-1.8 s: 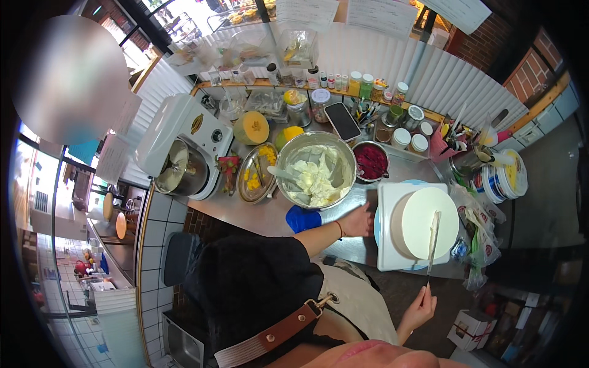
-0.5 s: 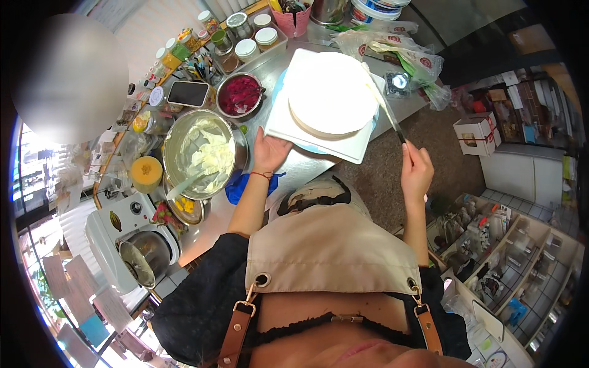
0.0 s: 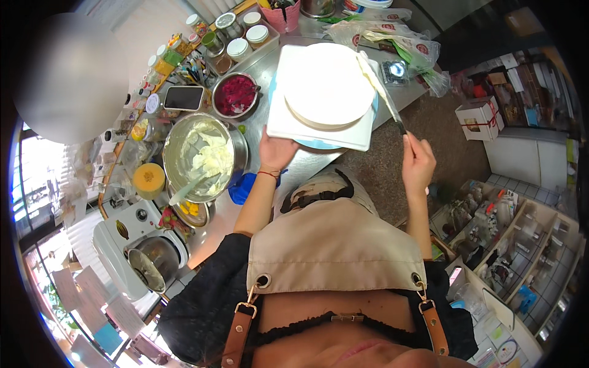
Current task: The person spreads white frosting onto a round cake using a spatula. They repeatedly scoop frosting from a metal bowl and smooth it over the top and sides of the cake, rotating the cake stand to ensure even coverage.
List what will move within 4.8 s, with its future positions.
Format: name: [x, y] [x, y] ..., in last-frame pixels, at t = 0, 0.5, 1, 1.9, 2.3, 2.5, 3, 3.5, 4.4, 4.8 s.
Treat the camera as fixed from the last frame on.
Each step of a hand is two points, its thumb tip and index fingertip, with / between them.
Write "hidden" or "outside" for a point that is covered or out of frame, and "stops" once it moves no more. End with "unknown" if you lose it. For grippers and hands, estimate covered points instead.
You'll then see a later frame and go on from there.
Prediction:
metal icing spatula with pink handle: [392, 110] [371, 122] [368, 125] [388, 106] [305, 141] [241, 147] [317, 134] [207, 120] [261, 86] [276, 100]
left hand: [265, 124]/[287, 112] [273, 125]/[301, 118] [268, 120]/[298, 114] [283, 131]/[307, 126] [289, 136]/[313, 129] [291, 143]/[307, 135] [279, 130]/[299, 122] [283, 127]/[313, 129] [274, 125]/[304, 122] [262, 120]/[292, 113]
right hand: [407, 139]/[408, 131] [389, 149]/[390, 140] [387, 150]/[387, 141] [402, 130]/[403, 123] [337, 156]/[334, 145] [279, 159]/[270, 150] [360, 130]/[331, 127] [201, 96]/[203, 91] [267, 54]/[261, 53] [294, 89]/[288, 87]

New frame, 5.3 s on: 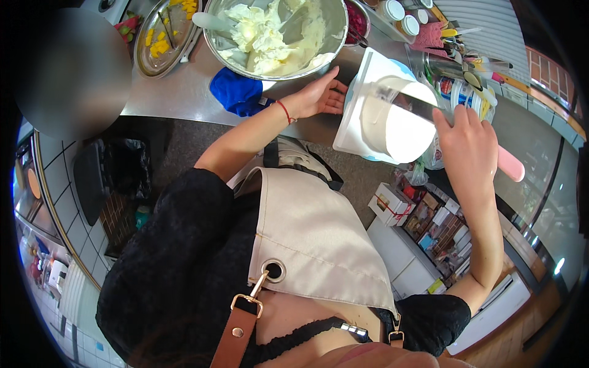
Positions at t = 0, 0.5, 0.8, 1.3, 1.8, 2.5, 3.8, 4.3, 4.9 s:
metal icing spatula with pink handle: [427, 112] [427, 113] [432, 109] [424, 120] [422, 127] [423, 128] [340, 36] [322, 42] [440, 107]
left hand: [336, 68]/[348, 94] [326, 80]/[350, 107] [332, 80]/[350, 108] [336, 67]/[356, 98] [337, 79]/[354, 106] [338, 58]/[353, 79] [339, 72]/[354, 89] [340, 83]/[353, 99] [338, 74]/[352, 90]
right hand: [452, 133]/[443, 114] [455, 127]/[447, 112] [455, 124]/[449, 113] [451, 138]/[449, 132] [443, 144]/[443, 140] [445, 149]/[442, 139] [354, 26]/[363, 30] [347, 37]/[348, 39] [471, 128]/[469, 121]

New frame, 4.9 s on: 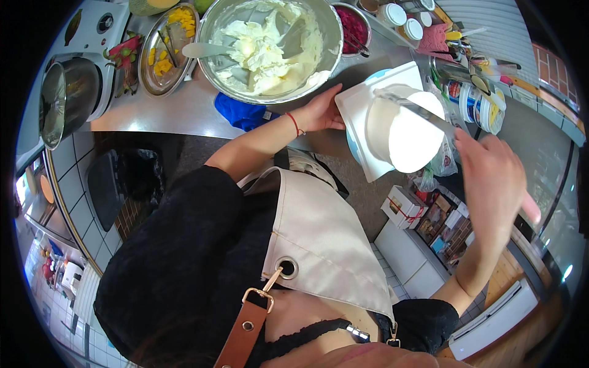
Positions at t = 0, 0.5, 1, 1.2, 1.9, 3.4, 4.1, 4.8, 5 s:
metal icing spatula with pink handle: [440, 124] [427, 131] [432, 128] [433, 123] [430, 124] [429, 145] [426, 143] [425, 150] [420, 137]
left hand: [341, 85]/[356, 101] [340, 79]/[355, 97] [339, 79]/[356, 96] [347, 64]/[361, 86] [343, 100]/[358, 122] [350, 110]/[363, 129] [340, 86]/[355, 109] [341, 87]/[356, 111] [321, 70]/[344, 86]
right hand: [472, 147]/[470, 139] [454, 144]/[453, 141] [454, 148]/[453, 143] [452, 146]/[452, 142] [452, 132]/[453, 126] [447, 158]/[448, 157] [445, 156]/[447, 160] [445, 164]/[445, 164] [443, 151]/[441, 149]

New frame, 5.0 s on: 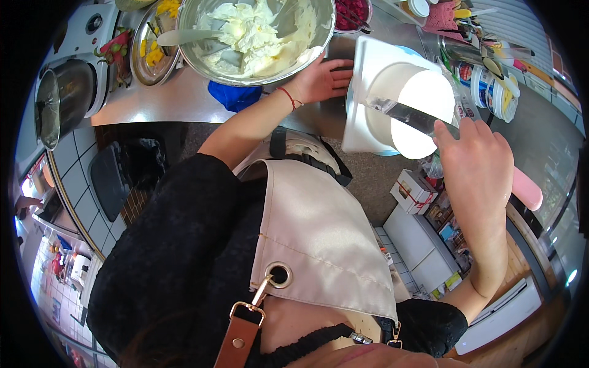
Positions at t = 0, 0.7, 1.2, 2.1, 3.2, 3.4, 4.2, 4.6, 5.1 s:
metal icing spatula with pink handle: [431, 126] [432, 132] [422, 149] [318, 133] [441, 159] [430, 156] [412, 155] [441, 150] [446, 152]
round white frosted cake on square board and blue turntable: [405, 109] [407, 113] [414, 120] [404, 104] [396, 97] stops
left hand: [328, 49]/[353, 68] [339, 61]/[361, 80] [333, 70]/[351, 96] [327, 117]/[329, 120] [327, 68]/[340, 82] [325, 61]/[340, 78] [329, 66]/[345, 84] [331, 80]/[345, 92] [328, 76]/[341, 94]
right hand: [456, 145]/[454, 142] [456, 151]/[456, 152] [431, 191]/[440, 167] [336, 159]/[326, 159] [427, 181]/[434, 178] [417, 181]/[426, 177] [409, 181]/[419, 175] [429, 176]/[437, 172] [433, 178]/[441, 173]

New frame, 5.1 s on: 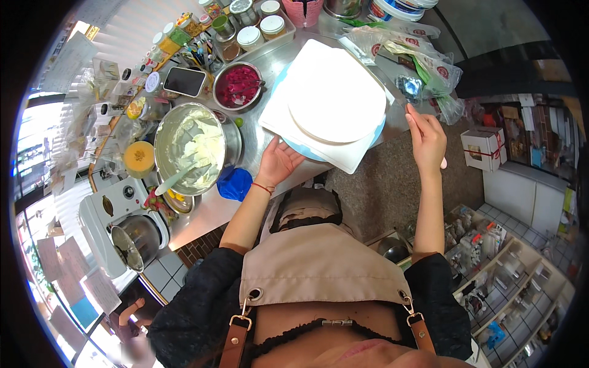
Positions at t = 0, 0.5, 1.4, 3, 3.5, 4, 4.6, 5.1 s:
metal icing spatula with pink handle: [391, 87] [386, 92] [400, 132] [373, 150] [371, 151] [385, 136] [342, 151] [393, 109]
left hand: [276, 135]/[298, 135] [266, 126]/[288, 121] [298, 137]/[320, 138] [295, 130]/[321, 135] [260, 108]/[291, 104] [255, 127]/[287, 127] [297, 143]/[322, 142] [267, 129]/[297, 126]
right hand: [408, 119]/[409, 107] [406, 124]/[406, 111] [414, 171]/[417, 160] [387, 186]/[393, 173] [385, 185]/[390, 172] [396, 179]/[400, 167] [362, 185]/[365, 171] [406, 143]/[407, 134]

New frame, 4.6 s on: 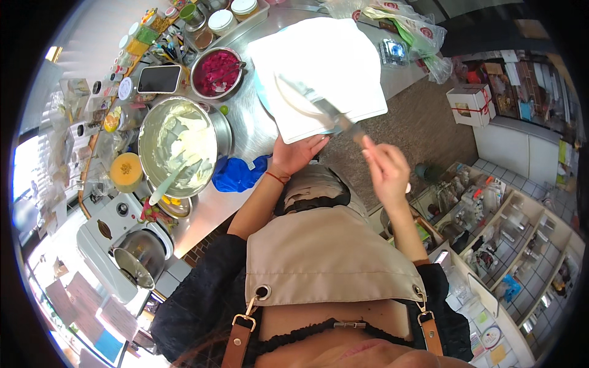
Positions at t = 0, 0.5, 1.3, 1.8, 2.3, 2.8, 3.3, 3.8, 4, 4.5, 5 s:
metal icing spatula with pink handle: [341, 121] [387, 71] [279, 135] [266, 12] [270, 54] [274, 72] [275, 80] [278, 81] stops
left hand: [289, 121]/[315, 116] [254, 112]/[286, 103] [252, 115]/[276, 104] [264, 102]/[293, 99] [265, 101]/[293, 99] [284, 99]/[306, 94] [275, 97]/[294, 90] [258, 93]/[281, 86] [283, 100]/[307, 96] [263, 96]/[288, 88] [254, 97]/[279, 90]
right hand: [367, 152]/[368, 138] [404, 105]/[404, 95] [317, 143]/[300, 132] outside [286, 38]/[286, 34] [294, 58]/[288, 54] [296, 69]/[292, 66] [299, 65]/[291, 63] [305, 67]/[295, 64] [304, 68]/[292, 64] [299, 66]/[289, 61]

